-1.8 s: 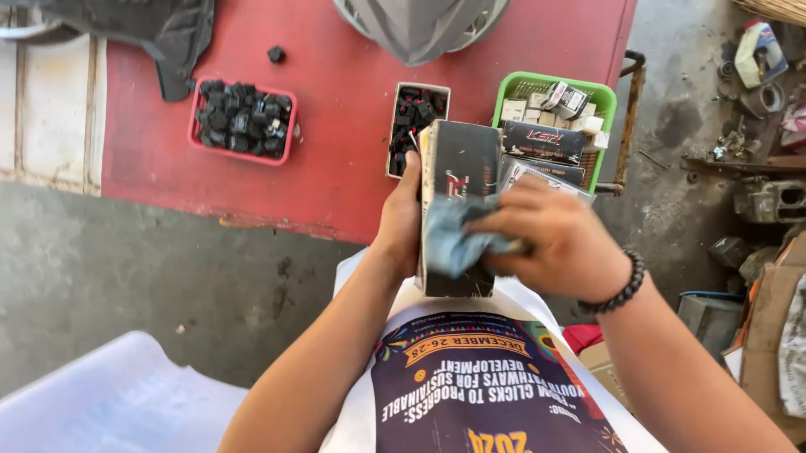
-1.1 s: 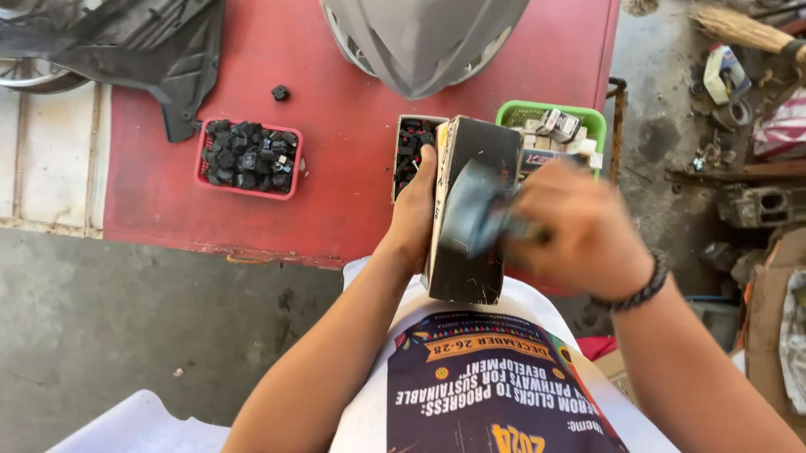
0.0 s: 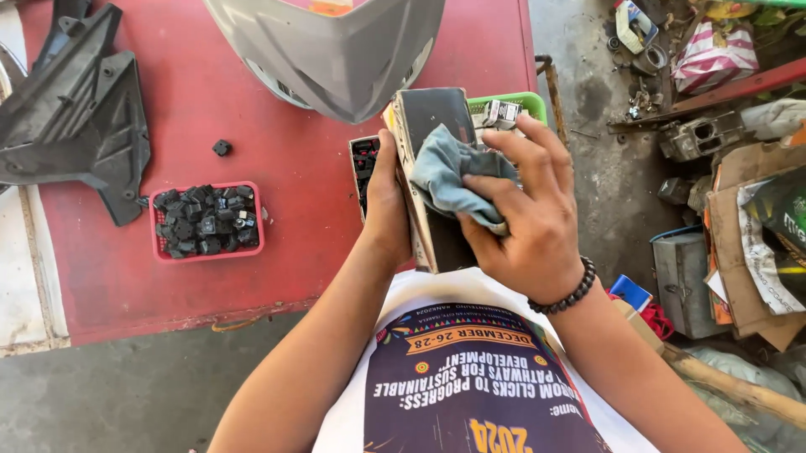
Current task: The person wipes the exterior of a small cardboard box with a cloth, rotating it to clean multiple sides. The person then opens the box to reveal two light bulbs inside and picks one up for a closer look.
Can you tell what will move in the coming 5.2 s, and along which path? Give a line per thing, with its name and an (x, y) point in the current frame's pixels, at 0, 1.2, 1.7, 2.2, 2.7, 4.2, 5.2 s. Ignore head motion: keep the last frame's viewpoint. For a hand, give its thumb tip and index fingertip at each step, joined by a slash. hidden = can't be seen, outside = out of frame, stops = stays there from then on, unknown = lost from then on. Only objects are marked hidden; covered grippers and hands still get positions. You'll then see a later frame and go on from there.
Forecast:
small black cardboard box: (437, 180) (433, 200) (420, 188) (442, 204) (428, 186) (446, 194) (409, 178)
blue-gray cloth: (456, 176) (419, 212) (433, 241) (459, 135) (415, 152) (448, 123) (550, 144)
left hand: (381, 135)/(431, 130) (374, 148)/(434, 163) (360, 143)/(420, 145) (393, 146)/(449, 159) (364, 143)/(413, 133) (386, 143)/(431, 156) (369, 155)/(439, 142)
right hand: (459, 201)/(465, 180) (436, 239)/(433, 229) (443, 265)/(450, 253) (458, 155)/(467, 133) (423, 191)/(423, 166) (448, 140)/(458, 133) (569, 134)/(555, 115)

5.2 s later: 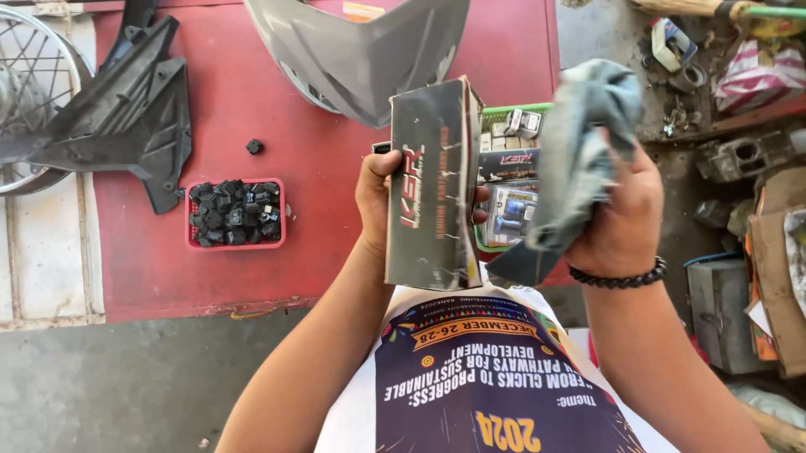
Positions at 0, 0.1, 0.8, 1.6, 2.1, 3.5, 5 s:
small black cardboard box: (433, 185) (439, 188) (420, 189) (414, 179) (401, 167) (456, 170) (461, 178)
blue-gray cloth: (579, 157) (518, 172) (445, 242) (445, 205) (467, 193) (523, 154) (532, 145)
left hand: (395, 160)/(465, 151) (402, 160)/(440, 150) (384, 160)/(416, 161) (377, 150)/(411, 153) (368, 139)/(386, 120) (450, 175)/(425, 117) (409, 161)/(425, 151)
right hand: (600, 148)/(587, 128) (533, 165)/(534, 133) (455, 266)/(455, 260) (447, 233)/(445, 213) (447, 251)/(446, 170) (471, 192)/(489, 148) (512, 181)/(513, 150)

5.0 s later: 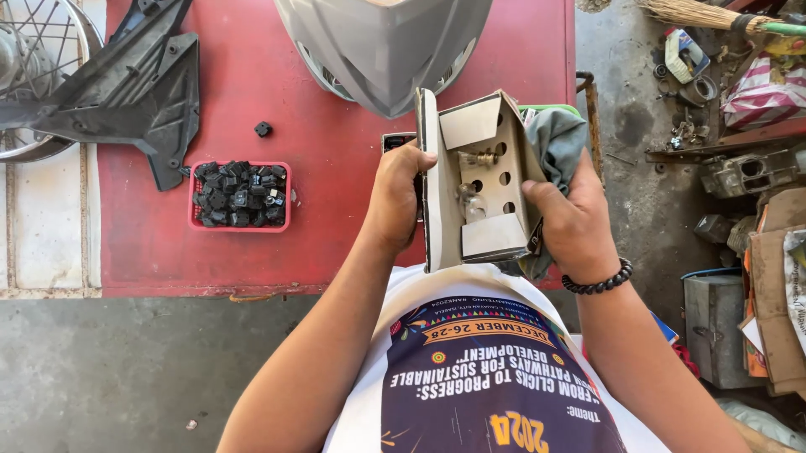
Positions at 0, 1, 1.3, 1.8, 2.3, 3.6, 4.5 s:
small black cardboard box: (479, 180) (478, 181) (476, 181) (471, 186) (467, 192) (472, 184) (472, 184)
blue-gray cloth: (554, 151) (559, 153) (552, 157) (544, 157) (538, 161) (553, 153) (552, 154)
small clear light bulb: hidden hidden (474, 124) (457, 139) (447, 150) (465, 138) (477, 139)
left hand: (427, 159)/(443, 150) (440, 174)/(477, 147) (430, 168)/(454, 127) (449, 156)/(452, 131) (454, 161)/(449, 144) (455, 144)/(464, 130) (471, 157)/(464, 144)
right hand: (530, 186)/(534, 154) (523, 196)/(533, 154) (516, 196)/(527, 155) (510, 205)/(519, 160) (505, 208)/(517, 173) (512, 202)/(530, 163) (507, 202)/(530, 163)

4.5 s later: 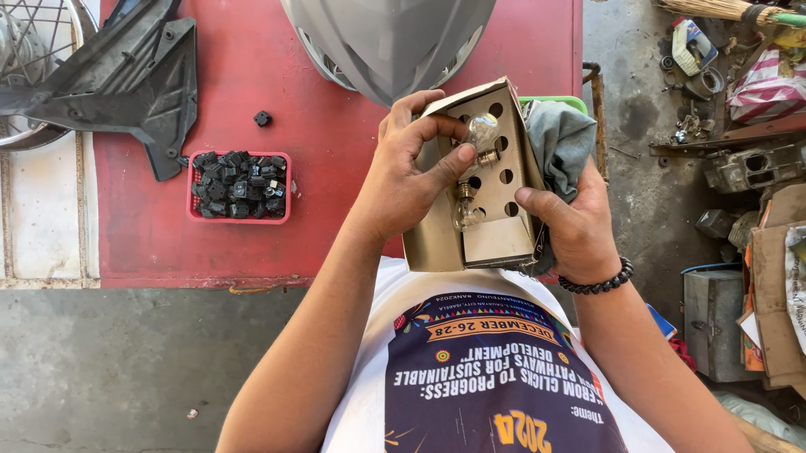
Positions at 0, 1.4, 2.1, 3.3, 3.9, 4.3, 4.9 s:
small clear light bulb: (482, 131) (456, 136) (476, 133) (477, 153) (481, 157) stops
left hand: (475, 149)/(468, 136) (442, 128)/(457, 155) (466, 143)/(469, 122) (470, 170)/(471, 140) stops
right hand: (512, 197)/(536, 156) (512, 197)/(536, 155) (509, 198)/(536, 160) (524, 203)/(533, 147) (525, 204)/(533, 150) (527, 204)/(533, 152) (532, 202)/(536, 153)

